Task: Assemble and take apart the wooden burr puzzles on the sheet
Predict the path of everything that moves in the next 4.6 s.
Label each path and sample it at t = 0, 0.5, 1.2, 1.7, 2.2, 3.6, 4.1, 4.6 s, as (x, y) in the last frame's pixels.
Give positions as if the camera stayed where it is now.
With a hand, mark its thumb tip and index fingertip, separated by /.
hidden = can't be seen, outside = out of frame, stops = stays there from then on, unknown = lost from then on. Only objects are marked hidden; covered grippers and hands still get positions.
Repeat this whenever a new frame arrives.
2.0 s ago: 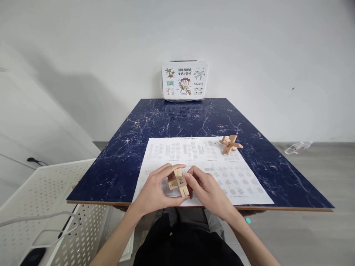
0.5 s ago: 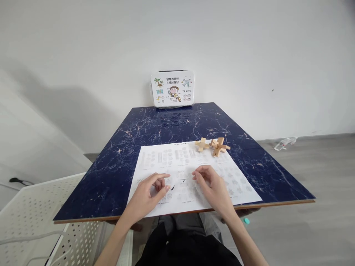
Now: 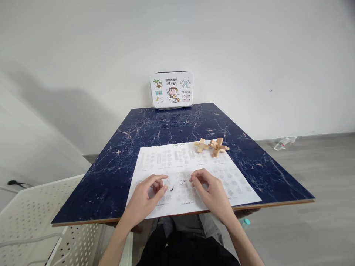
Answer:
brown wooden cross puzzle: (218, 148) (218, 148) (218, 148) (216, 146) (203, 161) (173, 184) stops
left hand: (167, 186)/(168, 180) (166, 186)/(167, 180) (166, 186)/(168, 181) (166, 186)/(167, 180) (166, 186)/(168, 180) (181, 204)/(175, 171) (165, 178)/(170, 174) (167, 178)/(170, 174)
right hand: (193, 177)/(192, 181) (193, 176)/(192, 181) (218, 156)/(221, 154) (220, 145)/(220, 145) (206, 166)/(210, 176) (181, 187)/(179, 184) stops

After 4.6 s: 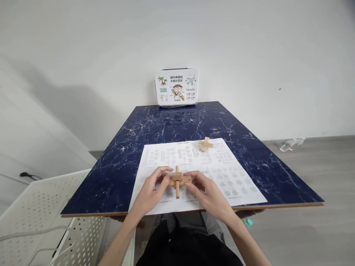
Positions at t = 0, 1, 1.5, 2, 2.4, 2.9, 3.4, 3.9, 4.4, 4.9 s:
brown wooden cross puzzle: (177, 180) (179, 182) (179, 182) (177, 184) (178, 186) (181, 191) (180, 173) (182, 176) (189, 194) (195, 185)
brown notched wooden slat: hidden hidden hidden hidden hidden hidden (183, 164) (185, 164) (208, 151) (198, 166)
left hand: (171, 175)/(174, 171) (185, 205)/(178, 171) (184, 206)/(178, 172) (184, 204)/(176, 170) (183, 207)/(179, 171) (185, 216)/(178, 169) (179, 187)/(169, 162) (185, 173)/(179, 170) (191, 183)/(186, 181) (192, 181)/(194, 184)
right hand: (186, 182)/(183, 179) (188, 181)/(184, 178) (188, 181)/(184, 177) (207, 171)/(205, 165) (202, 177)/(201, 171) (190, 184)/(189, 185) (191, 168)/(191, 171) (196, 168)/(195, 171) (211, 159)/(211, 162) (209, 168)/(204, 167)

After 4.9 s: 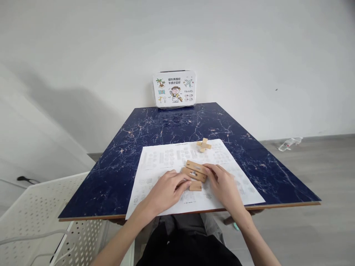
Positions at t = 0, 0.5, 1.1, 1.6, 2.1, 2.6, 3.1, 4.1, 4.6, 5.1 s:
light wooden burr puzzle: (204, 146) (204, 146) (204, 146) (204, 146) (201, 145) (180, 153) (177, 156) (178, 155) (178, 158) (177, 160)
brown wooden cross puzzle: (194, 186) (196, 179) hidden hidden (140, 153) (145, 153) stops
left hand: (190, 182)/(192, 185) (203, 191)/(203, 172) (186, 171)/(185, 155) (159, 153)/(154, 143) (167, 154)/(168, 145) (183, 164)/(179, 146) (181, 167)/(179, 150) (182, 165)/(180, 149) (182, 168)/(181, 152) (183, 169)/(180, 153)
right hand: (207, 169)/(203, 168) (205, 171)/(199, 168) (208, 171)/(204, 167) (206, 172)/(204, 168) (203, 147)/(201, 143) (185, 155)/(185, 154) (184, 158)/(183, 156) (184, 156)/(183, 155) (184, 157)/(184, 158) (183, 157)/(185, 159)

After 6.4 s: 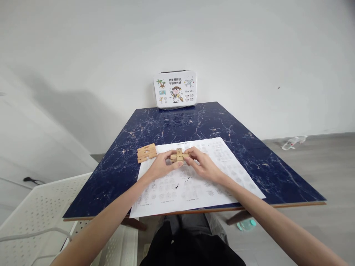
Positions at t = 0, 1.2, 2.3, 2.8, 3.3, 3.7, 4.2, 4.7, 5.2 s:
left hand: (183, 161)/(183, 156) (185, 159)/(186, 165) (185, 163)/(185, 157) (183, 162)/(178, 145) (183, 165)/(182, 145) (181, 159)/(182, 155) (179, 155)/(183, 160) (182, 159)/(182, 151) (182, 159)/(183, 148)
right hand: (185, 157)/(185, 157) (180, 169)/(179, 151) (181, 167)/(179, 151) (186, 160)/(183, 148) (186, 157)/(183, 154) (186, 158)/(183, 152) (186, 159)/(184, 156) (187, 155)/(187, 151) (186, 158)/(187, 159)

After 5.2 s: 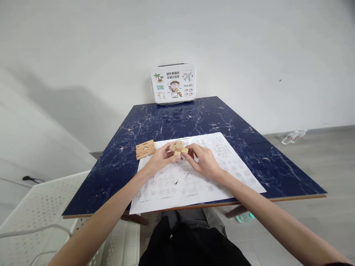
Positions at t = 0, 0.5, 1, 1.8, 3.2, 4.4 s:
light wooden burr puzzle: (178, 149) (178, 147) (180, 155) (180, 159) (178, 153) (184, 144)
left hand: (180, 155)/(182, 144) (180, 156)/(180, 143) (182, 164)/(185, 149) (180, 168)/(184, 159) (182, 159)/(180, 144) (171, 152)/(165, 142)
right hand: (184, 154)/(186, 155) (186, 152)/(187, 147) (186, 152)/(184, 153) (185, 156)/(181, 156) (185, 151)/(189, 156) (192, 140)/(194, 151)

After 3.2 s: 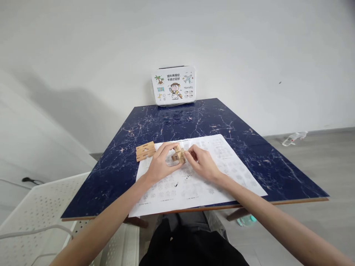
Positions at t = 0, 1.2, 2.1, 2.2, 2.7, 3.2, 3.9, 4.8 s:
light wooden burr puzzle: (179, 154) (184, 146) (179, 150) (175, 151) (168, 152) (174, 153) (173, 148) (159, 145)
light notched wooden stick: hidden hidden (184, 147) (184, 147) (180, 151) (178, 152) hidden hidden
left hand: (183, 160)/(180, 146) (171, 154)/(166, 143) (181, 161)/(177, 146) (180, 158)/(175, 145) (178, 156)/(173, 146) (182, 161)/(177, 142) (183, 154)/(180, 143) (162, 157)/(160, 143)
right hand: (186, 152)/(190, 158) (193, 142)/(195, 153) (190, 146)/(188, 150) (190, 146)/(190, 148) (184, 156)/(186, 153) (184, 159)/(181, 156) (187, 158)/(183, 154) (188, 161)/(183, 157)

